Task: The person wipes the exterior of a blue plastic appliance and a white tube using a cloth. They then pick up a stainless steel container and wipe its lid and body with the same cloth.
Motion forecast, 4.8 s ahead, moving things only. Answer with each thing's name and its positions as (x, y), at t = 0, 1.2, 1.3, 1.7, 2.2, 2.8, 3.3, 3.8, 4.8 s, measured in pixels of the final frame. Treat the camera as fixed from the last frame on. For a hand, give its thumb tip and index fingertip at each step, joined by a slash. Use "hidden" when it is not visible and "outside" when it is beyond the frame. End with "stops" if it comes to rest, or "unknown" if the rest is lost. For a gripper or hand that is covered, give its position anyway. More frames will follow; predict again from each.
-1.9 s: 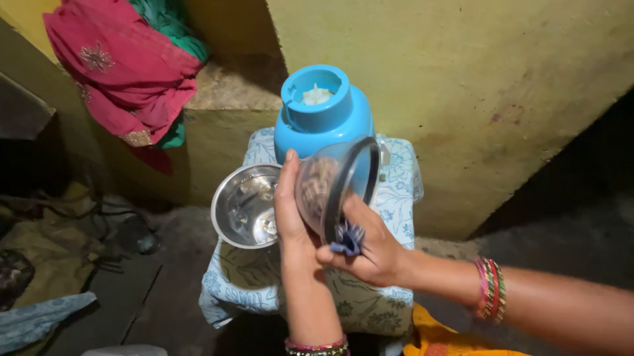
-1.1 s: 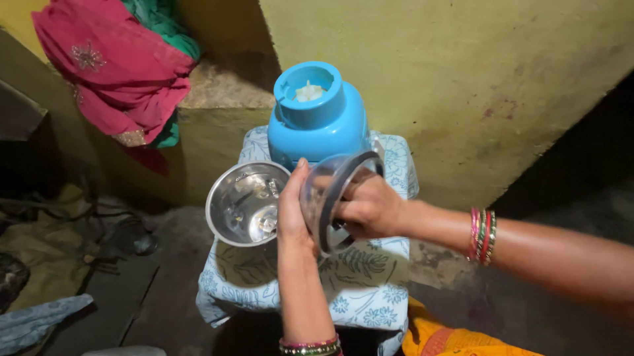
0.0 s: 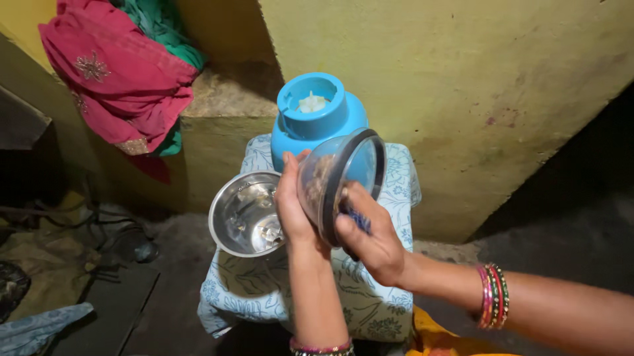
clear plastic dome lid with black rim: (341, 185) (340, 184) (342, 192) (351, 194) (343, 191) (362, 204) (366, 203) (366, 192) (372, 198)
blue and purple checkered cloth: (334, 196) (344, 202) (342, 218) (353, 222) (358, 191) (419, 119) (370, 167) (380, 152) (370, 149)
left hand: (284, 156)/(308, 151) (287, 169)/(314, 166) (290, 171)/(317, 168) (298, 171)/(327, 172) (293, 183)/(317, 174) (311, 186)/(320, 199) (307, 193)/(340, 202) (296, 190)/(338, 198) (307, 180)/(340, 203)
right hand: (341, 224)/(326, 197) (332, 231)/(332, 185) (328, 262)/(346, 201) (335, 264)/(337, 209) (368, 204)/(350, 184) (456, 65)/(405, 91) (341, 145)/(341, 148) (365, 143)/(344, 128) (369, 154)/(350, 135)

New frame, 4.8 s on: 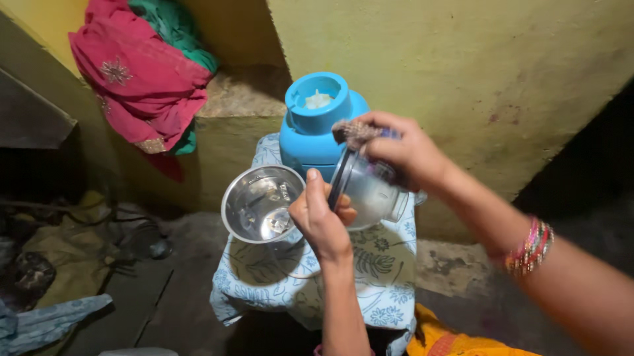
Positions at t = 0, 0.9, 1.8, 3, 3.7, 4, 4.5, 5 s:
clear plastic dome lid with black rim: (369, 192) (353, 202) (360, 198) (314, 184) (301, 182) (299, 178) (302, 176) (321, 179)
blue and purple checkered cloth: (367, 144) (351, 159) (358, 152) (396, 159) (364, 161) (367, 187) (416, 151) (376, 171)
left hand: (306, 174)/(338, 196) (294, 173)/(331, 196) (297, 182)/(327, 196) (254, 183)/(281, 202) (244, 173)/(274, 196) (246, 172)/(278, 199) (239, 174)/(273, 198) (266, 173)/(302, 201)
right hand: (365, 149)/(347, 131) (353, 179)/(338, 149) (357, 164)/(342, 135) (385, 149)/(378, 135) (365, 182)/(340, 172) (356, 176)/(346, 171) (393, 109)/(368, 114) (318, 129)/(310, 129)

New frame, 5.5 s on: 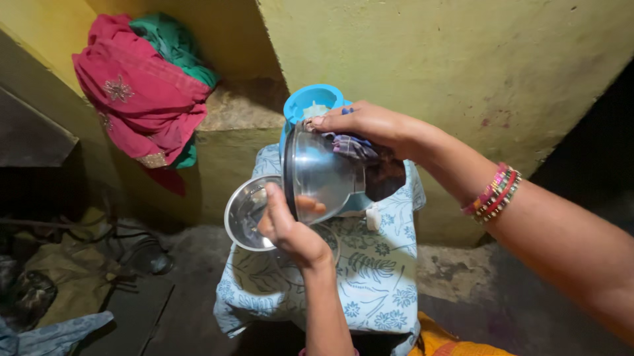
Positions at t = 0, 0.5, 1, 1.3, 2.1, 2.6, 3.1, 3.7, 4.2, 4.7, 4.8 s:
clear plastic dome lid with black rim: (321, 174) (322, 178) (329, 175) (302, 191) (352, 175) (347, 183) (347, 185) (344, 180) (347, 160) (348, 186) (353, 189)
blue and purple checkered cloth: (369, 161) (357, 160) (374, 165) (314, 170) (398, 168) (369, 162) (361, 155) (348, 153) (405, 129) (427, 98) (388, 125)
left hand: (263, 189)/(304, 195) (273, 174)/(312, 195) (279, 177)/(317, 193) (267, 170)/(299, 166) (319, 174)/(341, 194) (309, 162)/(334, 189) (294, 172)/(331, 193) (291, 168)/(327, 194) (280, 168)/(303, 162) (318, 193)/(300, 158) (319, 182)/(303, 153)
right hand: (312, 124)/(305, 131) (307, 140)/(303, 138) (319, 121)/(310, 132) (308, 199)/(303, 160) (348, 123)/(340, 141) (340, 141)/(334, 141) (340, 152)/(334, 140) (339, 158)/(334, 131) (391, 117)/(381, 101) (435, 93)/(419, 67) (394, 117)/(385, 74)

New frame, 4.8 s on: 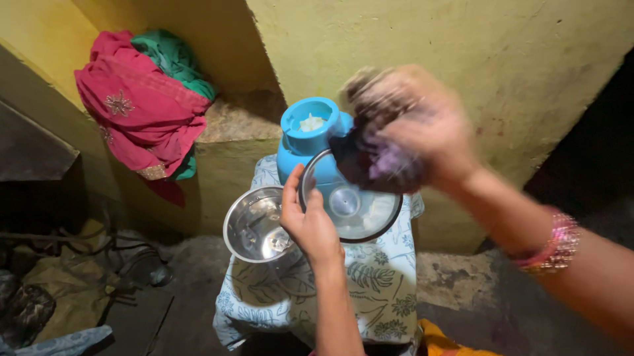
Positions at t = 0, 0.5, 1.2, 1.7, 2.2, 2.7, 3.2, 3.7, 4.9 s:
clear plastic dome lid with black rim: (350, 199) (342, 184) (320, 163) (327, 165) (330, 173) (334, 171) (333, 185) (334, 190) (329, 171)
blue and purple checkered cloth: (381, 138) (343, 210) (319, 187) (325, 183) (337, 206) (341, 218) (336, 226) (339, 223) (341, 205)
left hand: (316, 192)/(301, 164) (316, 169)/(310, 149) (292, 149)/(278, 135) (309, 144)/(299, 133) (309, 147)/(297, 139) (317, 149)/(300, 138) (321, 155)/(311, 140) (328, 168)/(314, 148) (332, 159)/(287, 146)
right hand: (387, 131)/(378, 90) (335, 220)/(318, 199) (335, 218)/(302, 189) (333, 224)/(312, 192) (318, 226)/(308, 189) (322, 226)/(314, 192) (339, 241)/(321, 214) (344, 246)/(329, 224) (331, 231)/(318, 189)

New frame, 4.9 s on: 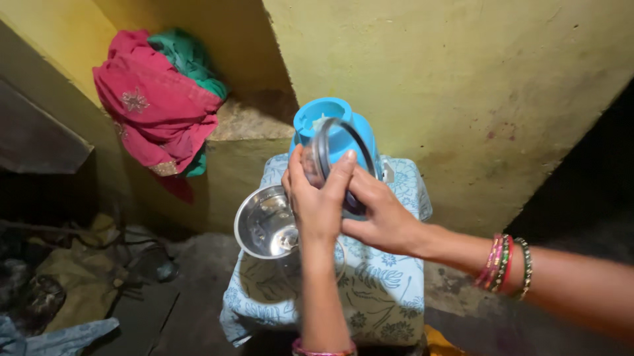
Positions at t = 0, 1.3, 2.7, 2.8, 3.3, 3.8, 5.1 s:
clear plastic dome lid with black rim: (339, 167) (347, 174) (354, 190) (352, 197) (356, 201) (346, 192) (336, 192)
blue and purple checkered cloth: (351, 200) (351, 199) (353, 207) (350, 224) (377, 228) (360, 223) (385, 183)
left hand: (342, 154)/(297, 143) (350, 163)/(324, 142) (336, 187)/(326, 167) (331, 186)/(323, 167) (340, 188)/(328, 170) (307, 164)/(316, 164) (296, 168)/(309, 186)
right hand: (340, 226)/(328, 185) (339, 175)/(331, 170) (350, 201)/(336, 182) (358, 220)/(334, 205) (357, 213)/(345, 204) (363, 243)/(338, 214) (370, 180)/(355, 162)

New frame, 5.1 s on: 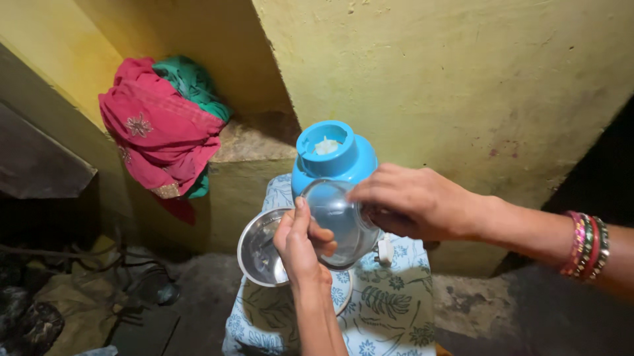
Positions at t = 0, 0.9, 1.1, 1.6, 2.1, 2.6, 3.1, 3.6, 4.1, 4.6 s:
clear plastic dome lid with black rim: (338, 222) (320, 197) (318, 199) (312, 195) (313, 201) (317, 210) (324, 215) (330, 221) (325, 222) (321, 228)
blue and purple checkered cloth: (389, 218) (380, 196) (399, 238) (403, 245) (399, 248) (403, 250) (394, 221) (391, 214) (393, 230) (389, 232)
left hand: (295, 197)/(310, 216) (300, 195)/(303, 203) (292, 189)/(305, 205) (288, 191)/(302, 203) (292, 196)/(303, 207) (295, 204)/(304, 221) (307, 213)/(314, 226) (315, 217)/(314, 226) (304, 217)/(310, 231) (299, 210)/(310, 234)
right hand: (374, 214)/(357, 195) (370, 192)/(371, 179) (361, 191)/(366, 189) (361, 189)/(364, 188) (363, 193)/(365, 193) (366, 202)/(367, 195) (376, 209)/(376, 199) (384, 215)/(383, 201) (385, 226)/(381, 210) (381, 226)/(374, 212)

